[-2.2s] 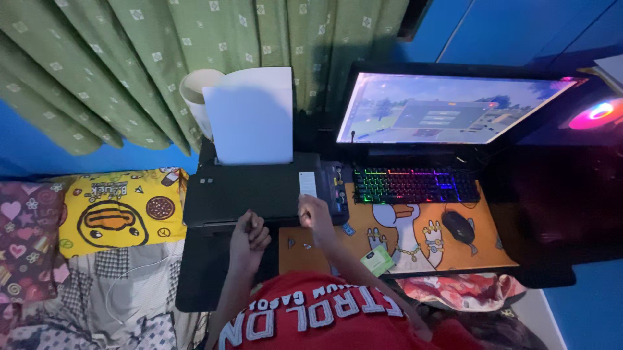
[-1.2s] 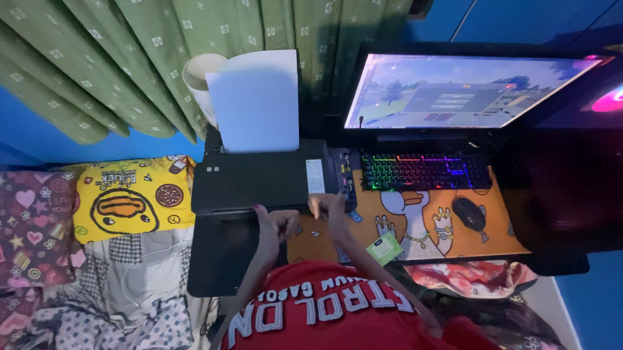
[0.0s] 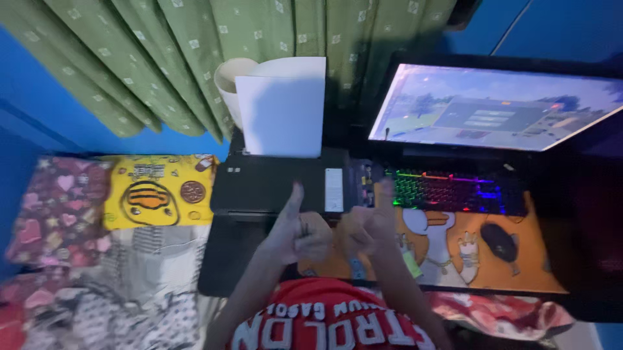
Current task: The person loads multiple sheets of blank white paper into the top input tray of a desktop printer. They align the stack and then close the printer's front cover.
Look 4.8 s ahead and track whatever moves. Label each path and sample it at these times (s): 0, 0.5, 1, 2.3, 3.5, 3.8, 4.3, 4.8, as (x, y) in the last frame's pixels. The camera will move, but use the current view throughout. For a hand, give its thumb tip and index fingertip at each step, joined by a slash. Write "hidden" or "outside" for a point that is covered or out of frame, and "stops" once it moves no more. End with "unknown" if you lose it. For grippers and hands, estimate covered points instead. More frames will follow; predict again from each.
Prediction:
left hand: (289, 186)/(293, 238) (293, 191)/(297, 239) (302, 200)/(304, 248) (308, 196)/(318, 241) (322, 190)/(331, 201) (292, 163)/(288, 181) (281, 159)/(257, 132) (277, 172)/(249, 143)
right hand: (384, 187)/(363, 235) (391, 190)/(375, 242) (387, 200)/(374, 253) (391, 214)/(364, 252) (389, 185)/(364, 217) (374, 151)/(356, 176) (323, 154)/(334, 123) (319, 157)/(326, 129)

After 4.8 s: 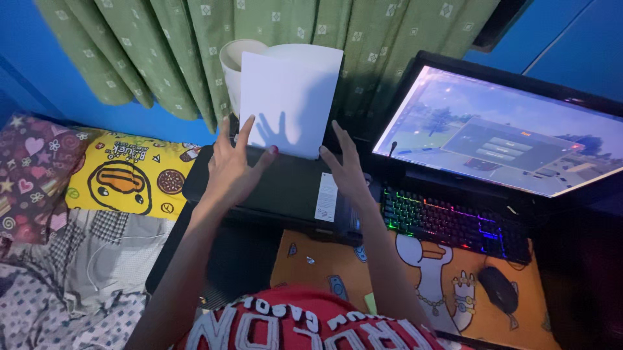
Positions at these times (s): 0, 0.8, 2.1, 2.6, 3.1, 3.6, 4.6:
black printer front cover: (261, 218) (261, 218) (244, 222) (254, 205) (250, 211) (247, 217) (248, 252)
left hand: (274, 153)/(249, 118) (257, 217)/(260, 172) (247, 217)/(244, 213) (232, 215)/(248, 216) (226, 205)/(246, 197) (236, 217)/(261, 214) (242, 232)/(218, 207)
right hand: (321, 149)/(334, 122) (278, 225)/(285, 177) (263, 238)/(261, 181) (275, 201)/(281, 183) (283, 203)/(291, 186) (290, 201)/(297, 187) (307, 231)/(319, 212)

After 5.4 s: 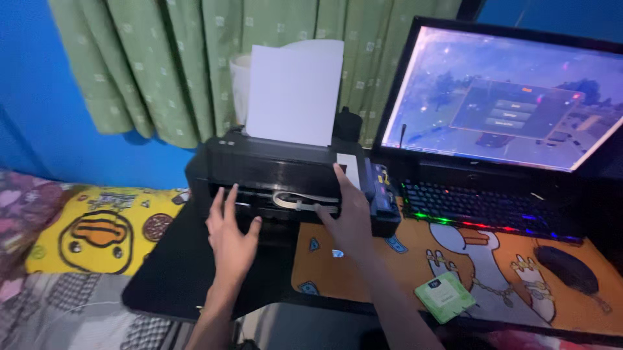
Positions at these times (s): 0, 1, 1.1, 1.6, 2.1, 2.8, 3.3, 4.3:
black printer front cover: (275, 174) (282, 164) (276, 160) (277, 154) (279, 155) (275, 130) (263, 130) (274, 176)
left hand: (260, 223)/(237, 189) (271, 227)/(247, 187) (267, 226)/(249, 188) (273, 228)/(248, 191) (264, 233)/(251, 210) (261, 225)/(242, 200) (256, 234)/(238, 211) (266, 133)/(270, 164)
right hand: (319, 210)/(341, 167) (314, 200)/(337, 161) (317, 199)/(339, 161) (319, 185)/(338, 146) (327, 191)/(340, 149) (334, 149)/(362, 101) (333, 142)/(342, 107) (334, 198)/(329, 150)

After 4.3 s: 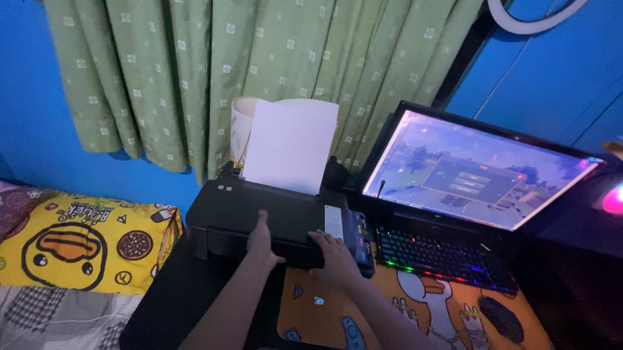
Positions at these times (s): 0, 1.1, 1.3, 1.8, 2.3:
left hand: (261, 212)/(260, 232) (265, 231)/(248, 254) (265, 234)/(244, 261) (283, 243)/(273, 220) (284, 273)/(270, 235)
right hand: (311, 276)/(311, 234) (311, 265)/(309, 231) (313, 266)/(310, 233) (321, 278)/(314, 241) (321, 284)/(316, 243)

